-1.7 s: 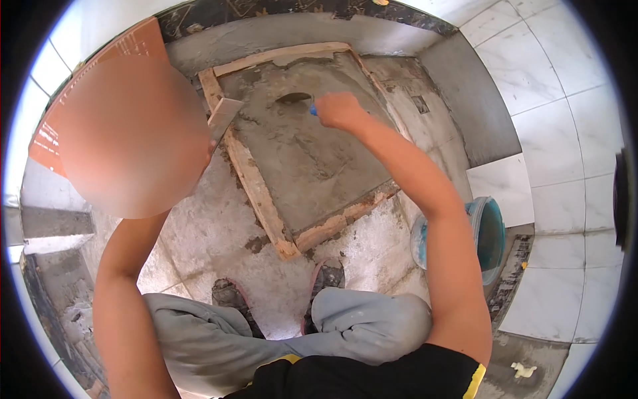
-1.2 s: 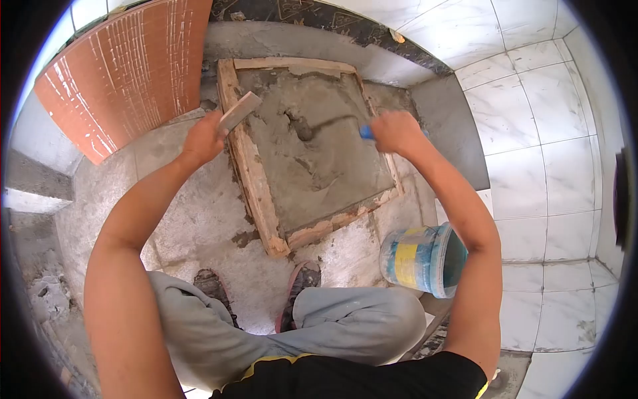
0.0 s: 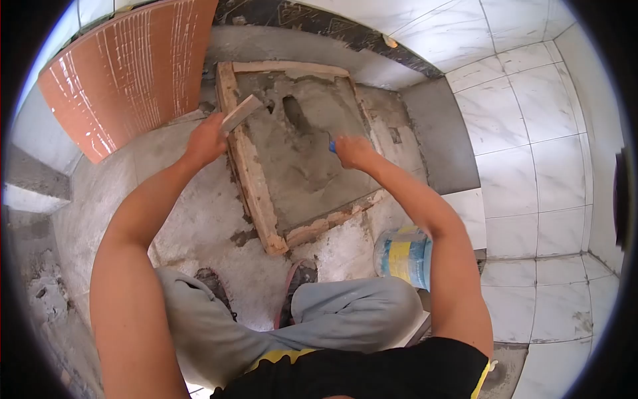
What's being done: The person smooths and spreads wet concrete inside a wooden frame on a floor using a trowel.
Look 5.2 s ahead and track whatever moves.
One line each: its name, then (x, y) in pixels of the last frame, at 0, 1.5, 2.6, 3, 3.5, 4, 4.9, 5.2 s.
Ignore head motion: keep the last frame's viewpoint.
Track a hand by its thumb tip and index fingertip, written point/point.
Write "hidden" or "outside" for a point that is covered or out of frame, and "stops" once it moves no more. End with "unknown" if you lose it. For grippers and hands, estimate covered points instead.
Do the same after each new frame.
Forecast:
blue-handled trowel: (325, 138) (332, 135) (341, 97) (286, 102) (346, 109) (327, 139) (327, 125) (323, 155)
right hand: (345, 150)/(342, 145) (347, 154)/(346, 151) (363, 110)/(359, 106) (297, 115)/(297, 114) (365, 117)/(362, 112) (343, 149)/(341, 146) (340, 142)/(339, 142) (330, 169)/(330, 162)

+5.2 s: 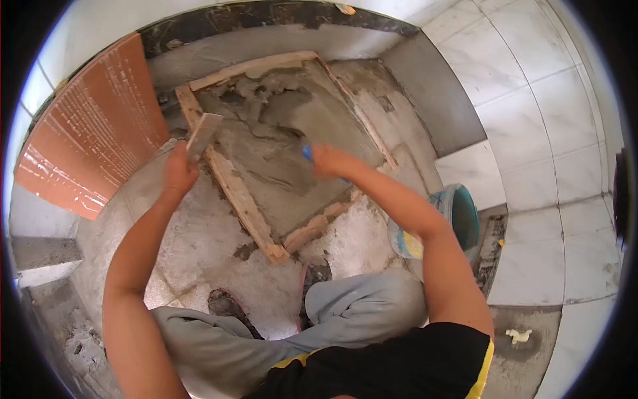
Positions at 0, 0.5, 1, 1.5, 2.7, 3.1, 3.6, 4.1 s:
blue-handled trowel: (304, 149) (367, 123) (330, 130) (349, 120) (345, 129) (375, 152) (325, 133) (322, 118)
right hand: (314, 162)/(313, 153) (371, 138)/(377, 136) (344, 143)/(342, 140) (356, 137)/(357, 137) (367, 143)/(365, 137) (381, 170)/(384, 171) (337, 149)/(345, 149) (322, 130)/(336, 132)

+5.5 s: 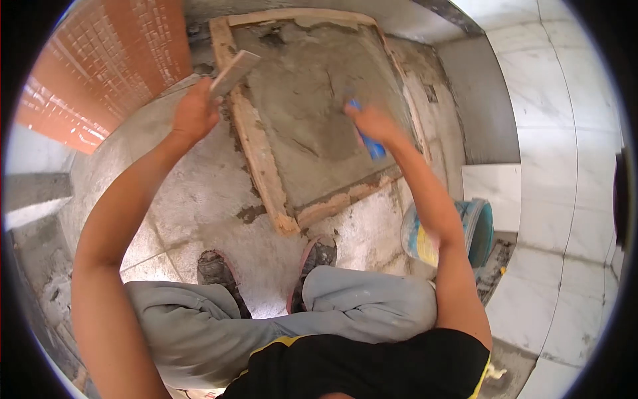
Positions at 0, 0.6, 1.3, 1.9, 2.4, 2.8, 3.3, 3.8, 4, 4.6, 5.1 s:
blue-handled trowel: (351, 104) (350, 104) (359, 120) (354, 86) (348, 113) (343, 112) (335, 123) (327, 132) (347, 113) (376, 133) (384, 166)
narrow cut tile strip: (223, 84) (225, 83) (225, 83) (224, 83) (224, 84) (224, 83) (225, 83) (225, 84) (219, 88) (332, 111) (321, 80)
left hand: (216, 97)/(209, 86) (219, 99)/(212, 88) (217, 98)/(211, 87) (217, 100)/(212, 89) (215, 99)/(209, 89) (215, 101)/(210, 91) (215, 99)/(210, 87) (219, 98)/(216, 86) (221, 93)/(216, 80) (339, 113)/(345, 90) (323, 84)/(326, 63)
right hand: (346, 109)/(353, 128) (346, 111)/(358, 121) (354, 115)/(361, 128) (350, 90)/(366, 100) (344, 117)/(350, 140) (338, 105)/(343, 126) (330, 125)/(331, 148) (324, 134)/(329, 151) (347, 123)/(358, 126) (367, 142)/(366, 149) (386, 173)/(380, 187)

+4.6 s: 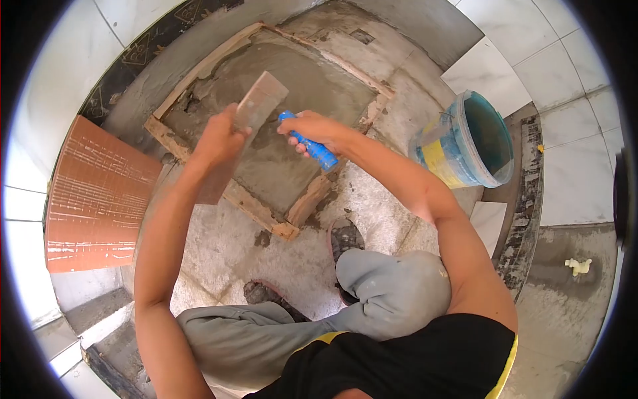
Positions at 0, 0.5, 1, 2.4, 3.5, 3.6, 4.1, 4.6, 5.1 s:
blue-handled trowel: (284, 118) (304, 139) (294, 139) (359, 136) (365, 140) (364, 128) (310, 158) (307, 112) (253, 152)
narrow cut tile strip: (242, 130) (227, 112) (245, 141) (169, 109) (155, 131) (157, 132) (153, 147) (142, 141) (147, 128)
left hand: (246, 128)/(240, 107) (229, 115)/(222, 98) (254, 128)/(246, 115) (176, 111)/(166, 102) (155, 119)/(144, 112) (157, 115)/(145, 109) (150, 123)/(137, 106) (142, 125)/(132, 116) (149, 124)/(139, 112)
right hand: (281, 130)/(288, 135) (308, 143)/(316, 157) (308, 150)/(309, 134) (364, 145)/(376, 135) (368, 155)/(383, 148) (364, 141)/(379, 135) (311, 169)/(328, 154) (301, 122)/(321, 125) (255, 162)/(270, 161)

